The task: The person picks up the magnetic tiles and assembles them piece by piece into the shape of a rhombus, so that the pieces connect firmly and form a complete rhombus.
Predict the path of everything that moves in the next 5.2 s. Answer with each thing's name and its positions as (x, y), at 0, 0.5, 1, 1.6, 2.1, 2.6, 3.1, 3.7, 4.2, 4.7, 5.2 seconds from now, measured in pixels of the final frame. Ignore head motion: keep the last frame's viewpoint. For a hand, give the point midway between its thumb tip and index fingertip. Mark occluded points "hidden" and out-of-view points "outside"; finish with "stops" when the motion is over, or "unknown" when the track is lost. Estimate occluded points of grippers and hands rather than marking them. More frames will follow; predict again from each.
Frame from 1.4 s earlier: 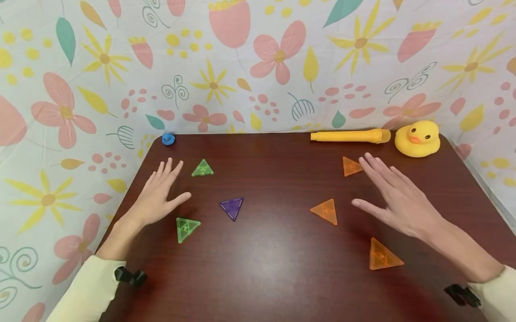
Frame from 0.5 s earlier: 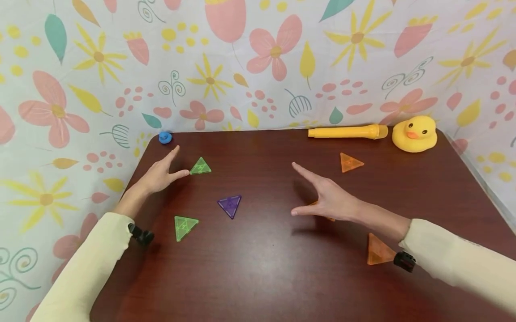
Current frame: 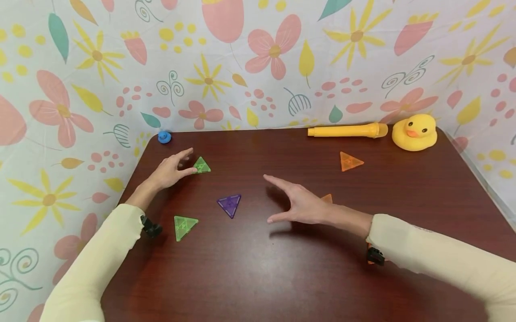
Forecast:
green triangular magnetic tile: (201, 165) (201, 165) (201, 165) (202, 165) (201, 166) (200, 167) (199, 168) (203, 172) (215, 177) (222, 184) (224, 187)
left hand: (203, 159) (209, 162) (209, 162) (209, 162) (209, 162) (210, 163) (208, 163) (208, 167) (220, 172) (227, 181) (230, 184)
right hand: (274, 198) (255, 206) (243, 206) (240, 204) (240, 200) stops

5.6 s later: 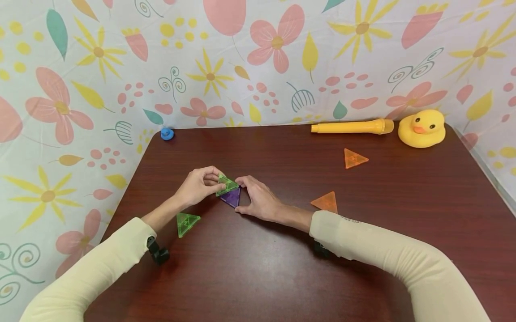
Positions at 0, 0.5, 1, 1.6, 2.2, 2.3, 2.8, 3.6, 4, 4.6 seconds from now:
left hand: (233, 183) (235, 184) (236, 186) (239, 188) (239, 189) (238, 189) (234, 186) (211, 194) (209, 210) (200, 222)

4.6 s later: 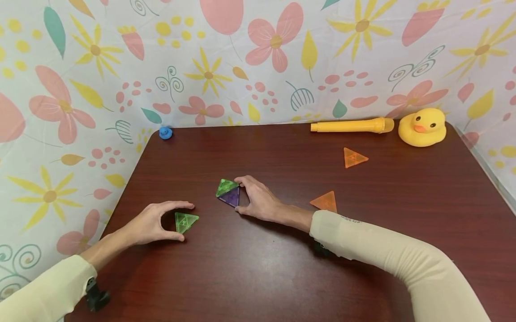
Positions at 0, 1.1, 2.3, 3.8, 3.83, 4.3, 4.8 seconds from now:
green triangular magnetic tile: (185, 222) (188, 218) (186, 217) (196, 209) (197, 209) (203, 207) (209, 203)
left hand: (198, 222) (199, 223) (198, 214) (208, 204) (208, 204) (210, 205) (212, 202)

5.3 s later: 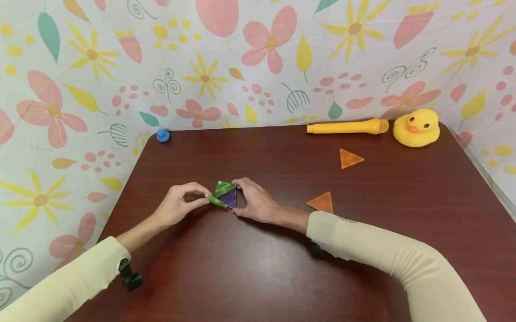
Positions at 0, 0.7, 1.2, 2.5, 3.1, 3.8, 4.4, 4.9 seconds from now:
left hand: (218, 199) (224, 200) (226, 199) (226, 193) (227, 195) (230, 198) (230, 196) (227, 155)
right hand: (240, 197) (240, 197) (240, 197) (239, 197) (240, 198) (239, 198) (248, 190) (281, 165)

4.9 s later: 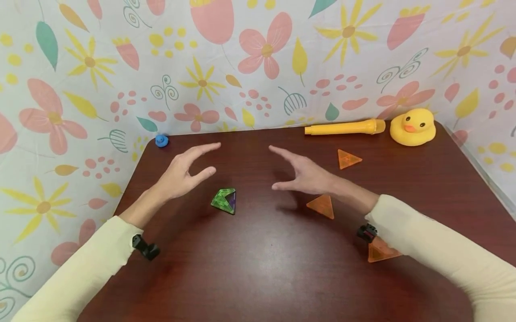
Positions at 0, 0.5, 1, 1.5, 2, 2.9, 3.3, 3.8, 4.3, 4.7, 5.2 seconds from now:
left hand: (226, 158) (289, 162) (328, 202) (342, 223) (337, 225) (327, 222) stops
right hand: (279, 167) (323, 151) (349, 151) (354, 155) (350, 157) (349, 158) (349, 158) (346, 158) stops

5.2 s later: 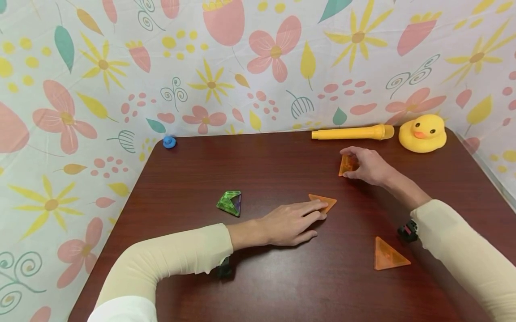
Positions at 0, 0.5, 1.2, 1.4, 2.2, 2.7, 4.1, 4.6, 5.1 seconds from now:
orange triangular magnetic tile: (347, 165) (343, 164) (337, 165) (331, 170) (322, 187) (322, 191) stops
right hand: (351, 164) (352, 162) (352, 166) (347, 172) (338, 191) (339, 195) (338, 195) (341, 196) (353, 203)

